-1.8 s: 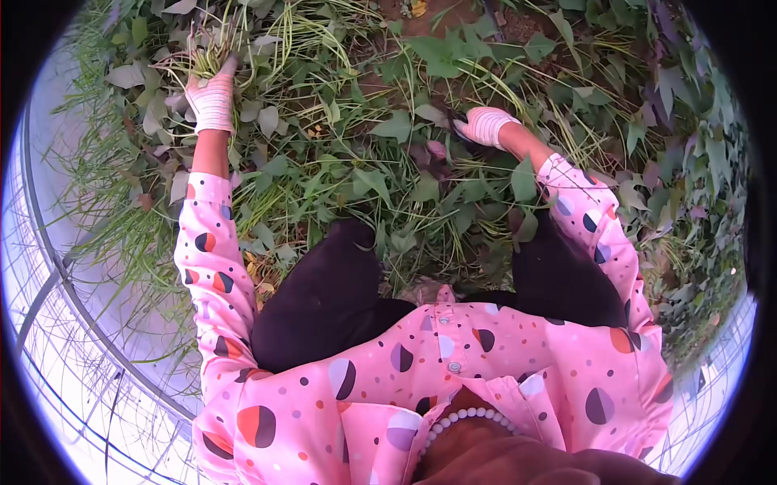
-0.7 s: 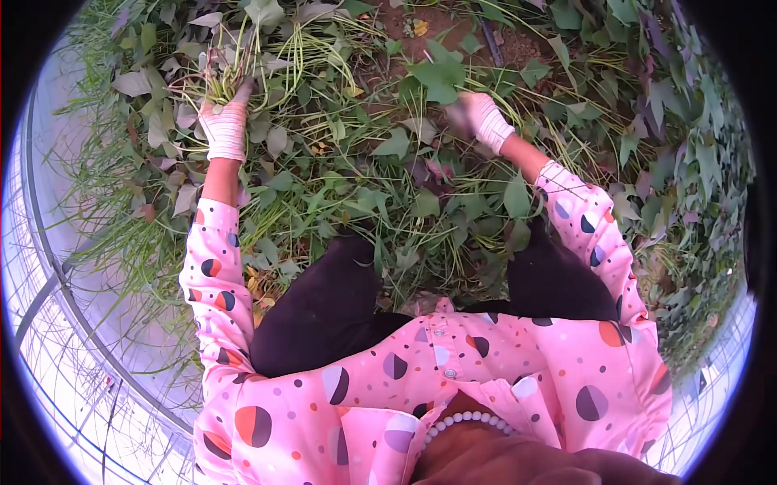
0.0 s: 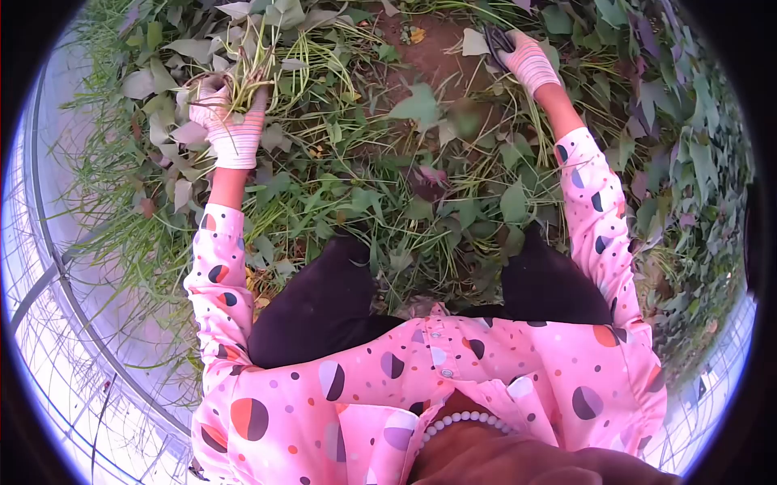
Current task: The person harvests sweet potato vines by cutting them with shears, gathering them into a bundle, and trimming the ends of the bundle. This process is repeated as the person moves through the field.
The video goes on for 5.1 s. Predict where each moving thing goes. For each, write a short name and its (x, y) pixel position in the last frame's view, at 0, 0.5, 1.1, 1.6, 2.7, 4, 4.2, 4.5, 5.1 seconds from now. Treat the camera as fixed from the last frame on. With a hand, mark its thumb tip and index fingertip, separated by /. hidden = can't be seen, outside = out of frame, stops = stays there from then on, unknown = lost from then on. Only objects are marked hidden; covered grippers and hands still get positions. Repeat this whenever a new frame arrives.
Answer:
black shears: (495, 44) (409, 50) (429, 69) (560, 135) (549, 127) (547, 93) (540, 74) (535, 69) (561, 109)
bundle of green-stemmed sweet potato vines: (246, 80) (350, 20) (361, 70) (248, 84) (302, 84) (333, 83) (338, 88) (351, 85) (364, 98)
left hand: (252, 85)/(238, 73) (403, 51)/(382, 21) (384, 90)/(387, 73) (244, 73)/(251, 60) (317, 97)/(312, 80) (351, 107)/(347, 85) (357, 113)/(351, 89) (371, 114)/(367, 86) (390, 110)/(388, 74)
right hand: (501, 51)/(508, 40) (409, 45)/(420, 39) (429, 104)/(421, 103) (557, 135)/(565, 140) (551, 127)/(560, 134) (555, 92)/(561, 88) (539, 77)/(547, 79) (531, 72)/(549, 74) (527, 118)/(519, 111)

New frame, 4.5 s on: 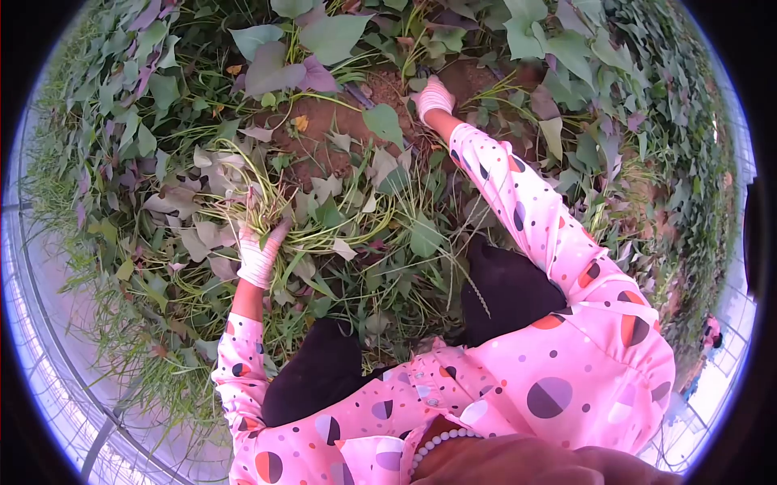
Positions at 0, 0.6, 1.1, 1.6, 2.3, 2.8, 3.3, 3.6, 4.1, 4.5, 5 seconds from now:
black shears: (416, 87) (412, 138) (318, 216) (478, 126) (442, 117) (448, 118) (438, 122) (439, 127) (360, 196) (340, 214) (456, 182)
bundle of green-stemmed sweet potato vines: (262, 209) (262, 229) (264, 251) (167, 276) (182, 272) (189, 267) (200, 254) (216, 246) (288, 213) (298, 213) (235, 242)
leafy sweet potato vine cutting: (416, 58) (388, 93) (289, 198) hidden hidden hidden hidden hidden hidden hidden hidden
leafy sweet potato vine cutting: hidden hidden hidden hidden hidden hidden hidden (457, 161) (393, 242) (382, 259) hidden
left hand: (288, 224)/(275, 202) (283, 228)/(270, 198) (265, 250)/(268, 227) (141, 277)/(148, 256) (172, 257)/(163, 245) (190, 254)/(180, 247) (207, 247)/(192, 236) (234, 244)/(221, 228) (313, 225)/(310, 202) (331, 227)/(327, 210) (248, 243)/(244, 223)
right hand: (414, 93)/(431, 82) (381, 171)/(382, 163) (320, 240)/(316, 256) (465, 131)/(469, 134) (438, 126)/(452, 127) (441, 125)/(461, 131) (434, 131)/(454, 128) (447, 137)/(449, 131) (366, 215)/(367, 204) (347, 233)/(342, 229) (441, 180)/(448, 195)

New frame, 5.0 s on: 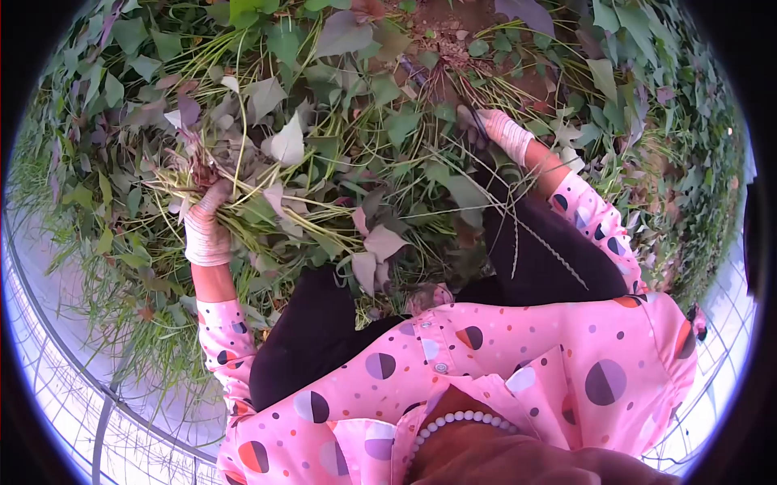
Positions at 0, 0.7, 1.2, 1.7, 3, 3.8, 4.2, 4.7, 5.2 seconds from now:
black shears: (474, 116) (452, 91) (419, 76) (461, 78) (480, 34) hidden hidden hidden hidden
bundle of green-stemmed sweet potato vines: (212, 184) (224, 170) (235, 169) (224, 178) (145, 241) outside outside outside outside
left hand: (227, 185)/(223, 160) (249, 182)/(243, 160) (268, 181)/(260, 150) (264, 190)/(251, 162) (190, 250)/(164, 209) outside outside outside outside
right hand: (457, 112)/(463, 130) (436, 92)/(448, 107) (407, 74)/(426, 73) (440, 75)/(437, 74) (445, 43)/(447, 38) unknown

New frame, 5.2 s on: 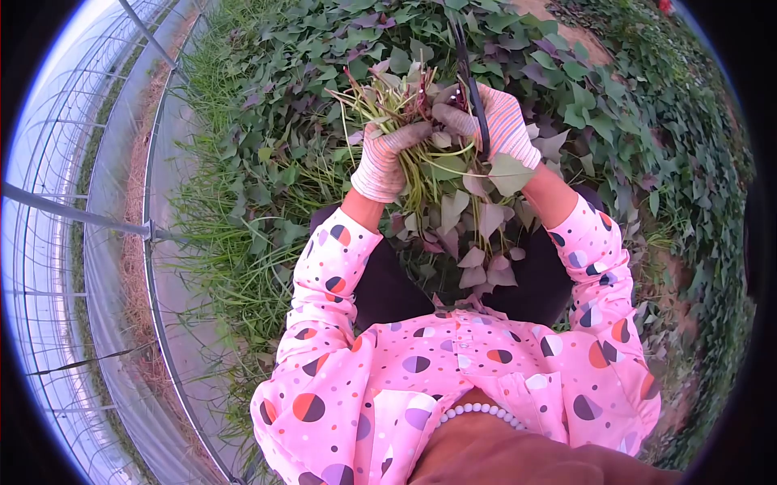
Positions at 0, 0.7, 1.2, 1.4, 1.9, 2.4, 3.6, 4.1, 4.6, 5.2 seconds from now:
black shears: (469, 82) (469, 85) (464, 90) (470, 82) (464, 82) (511, 68) (649, 122) (670, 234) (644, 218) (627, 192)
bundle of green-stemmed sweet potato vines: (401, 115) (408, 120) (404, 115) (401, 116) (402, 124) (370, 125) (469, 95) (536, 120) (537, 119) (577, 172)
bunch of purple-stemmed sweet potato vines: (454, 127) (461, 131) (459, 131) (458, 131) (456, 136) (480, 115) (600, 102) (641, 193) (618, 220) (592, 223)
left hand: (425, 131)/(429, 104) (441, 130)/(436, 102) (443, 133)/(435, 107) (438, 134)/(429, 103) (436, 139)/(430, 108) (389, 118)/(394, 97) (506, 96)/(496, 77) (561, 153)/(562, 124) (554, 152)/(551, 119) (592, 193)/(591, 158)
right hand: (439, 111)/(442, 102) (443, 112)/(448, 101) (438, 115)/(450, 105) (439, 109)/(446, 99) (438, 120)/(444, 112) (488, 78)/(493, 75) (636, 94)/(630, 94) (671, 203)/(666, 202) (640, 203)/(639, 204) (609, 196)/(616, 199)

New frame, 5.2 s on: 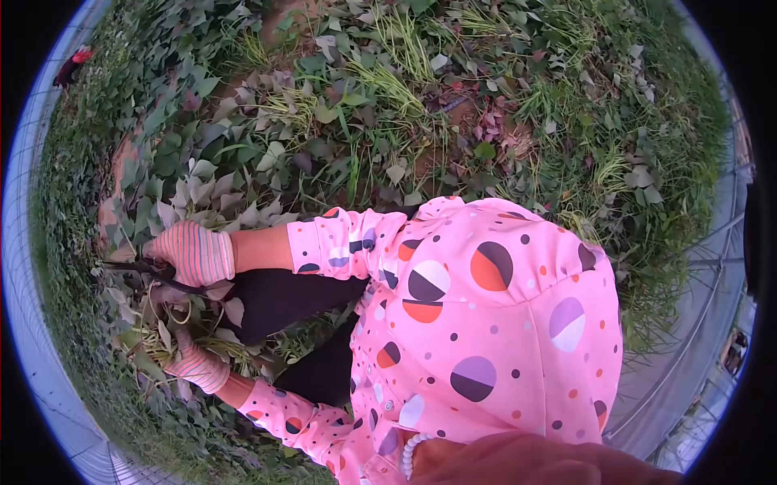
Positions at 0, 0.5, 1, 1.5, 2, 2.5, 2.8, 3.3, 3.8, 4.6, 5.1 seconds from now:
black shears: (152, 269) (356, 48) (551, 178) hidden hidden hidden (389, 44) (158, 363) (139, 342) (147, 346) (151, 350)
bundle of green-stemmed sweet potato vines: (168, 339) (185, 356) (201, 351) (201, 351) (188, 372) (185, 380) (182, 381) (184, 387) (180, 383) (182, 372) (191, 370)
bunch of purple-stemmed sweet potato vines: (194, 297) (299, 100) (509, 141) (507, 149) hidden hidden hidden hidden hidden hidden hidden
left hand: (172, 318)/(153, 314) (153, 351)/(154, 341) (166, 346)/(171, 339) (167, 341)/(172, 334) (183, 366)/(171, 350) (193, 372)/(173, 358) (194, 372)/(172, 359) (192, 382)/(171, 364) (183, 374)/(170, 361) (183, 363)/(178, 348) (205, 341)/(187, 336)
right hand: (163, 302)/(165, 269) (316, 42)/(321, 37) (534, 137)/(528, 144) (476, 129)/(481, 131) (459, 111)/(468, 103) (506, 80)/(515, 72) (380, 54)/(390, 57) (177, 375)/(161, 359) (161, 368)/(151, 356) (173, 374)/(162, 355) (177, 375)/(167, 356)

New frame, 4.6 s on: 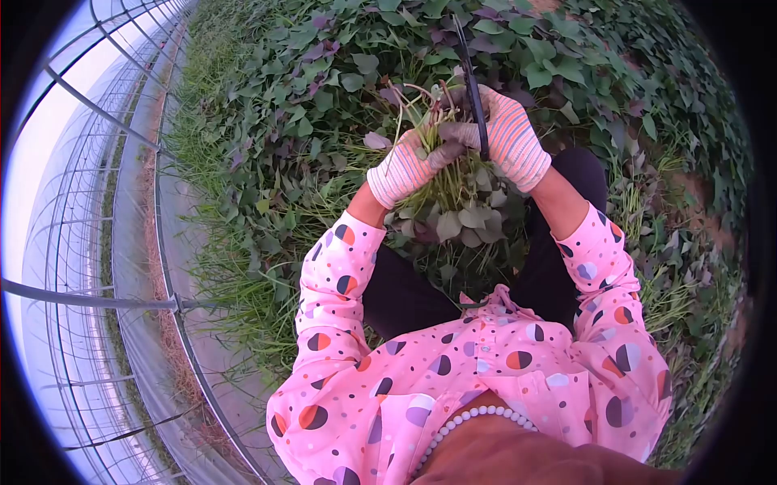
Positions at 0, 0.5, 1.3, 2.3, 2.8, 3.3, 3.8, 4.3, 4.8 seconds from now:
black shears: (472, 90) (462, 91) (572, 165) (550, 161) (545, 147) (540, 134) (458, 121) (549, 133) (511, 107)
bundle of green-stemmed sweet potato vines: (437, 136) (434, 146) (395, 156) (425, 184) (427, 183) (425, 177) (434, 130) (450, 144) (448, 144)
leafy sweet potato vine cutting: hidden hidden hidden hidden hidden (576, 146) (509, 122) (493, 147) (493, 145)
left hand: (460, 146)/(464, 131) (471, 168)/(466, 136) (405, 175)/(407, 166) (435, 196)/(438, 189) (438, 199)/(439, 191) (434, 192)/(434, 183) (456, 145)/(449, 135) (467, 163)/(464, 154) (467, 162)/(463, 156)
right hand: (444, 129)/(452, 104) (440, 135)/(450, 112) (563, 156)/(569, 173) (541, 163)/(550, 167) (544, 147)/(550, 145) (550, 143)/(547, 139) (462, 129)/(462, 128) (546, 123)/(541, 126) (513, 113)/(519, 115)

